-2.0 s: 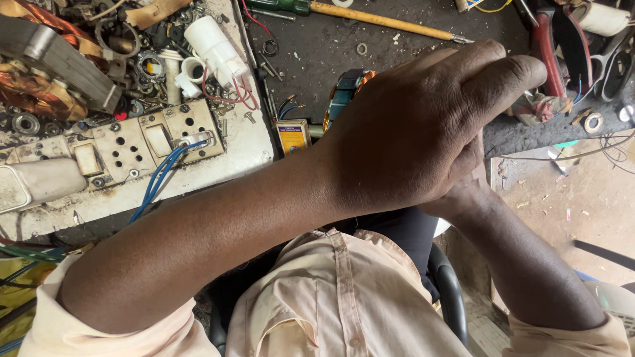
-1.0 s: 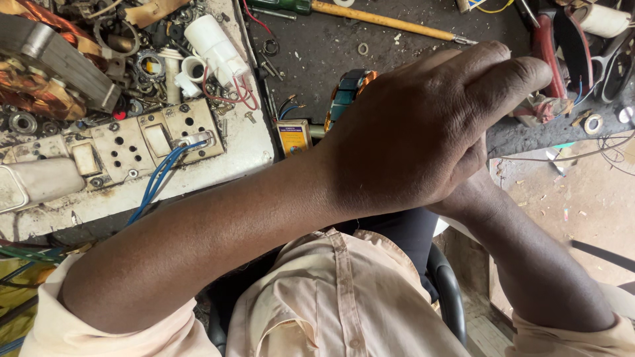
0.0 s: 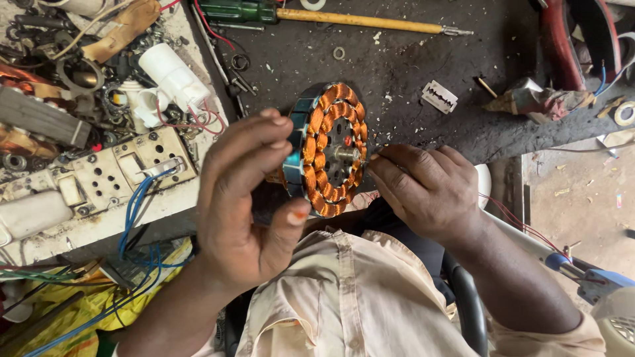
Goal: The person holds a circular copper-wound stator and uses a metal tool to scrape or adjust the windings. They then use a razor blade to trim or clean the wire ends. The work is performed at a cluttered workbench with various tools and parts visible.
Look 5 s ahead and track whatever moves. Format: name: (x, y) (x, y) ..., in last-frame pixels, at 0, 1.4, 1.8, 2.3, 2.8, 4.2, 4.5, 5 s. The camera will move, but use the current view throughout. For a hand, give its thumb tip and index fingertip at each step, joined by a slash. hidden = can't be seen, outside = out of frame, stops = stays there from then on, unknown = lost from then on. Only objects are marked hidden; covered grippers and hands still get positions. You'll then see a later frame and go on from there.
copper-wound stator with shaft: (327, 149) (332, 149) (333, 147) (338, 142) (360, 128) hidden (353, 115) (353, 115)
pair of blue test wires: (134, 213) (134, 213) (134, 213) (134, 213) (134, 213) (134, 213) outside outside
left hand: (306, 209)/(286, 145) (319, 208)/(290, 150) (319, 208)/(293, 146) (314, 213)/(324, 145) (335, 185)/(324, 123) (174, 306)/(165, 297) outside outside
right hand: (373, 172)/(374, 159) (374, 172)/(370, 154) (378, 179)/(370, 154) (377, 163)/(374, 149) (433, 77)/(425, 48) (338, 274)/(334, 265) (303, 344)/(288, 324) outside

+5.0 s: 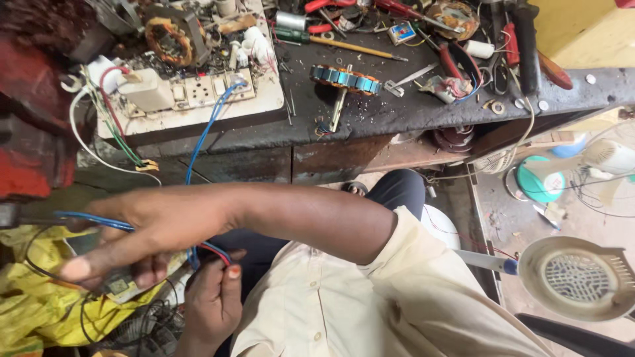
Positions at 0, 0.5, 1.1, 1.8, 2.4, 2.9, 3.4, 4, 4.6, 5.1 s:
pair of blue test wires: (203, 245) (273, 229) (322, 220) (342, 196) (375, 170) (256, 208) (386, 160) (320, 145) (315, 133) (321, 113)
left hand: (235, 268)/(238, 255) (264, 255)/(260, 236) (307, 138)/(305, 121) (318, 127)/(314, 124) (376, 182)/(373, 155) (386, 164)/(382, 156) (360, 148)/(358, 142) (313, 155)/(312, 136) (310, 145)/(309, 122) (315, 128)/(316, 113)

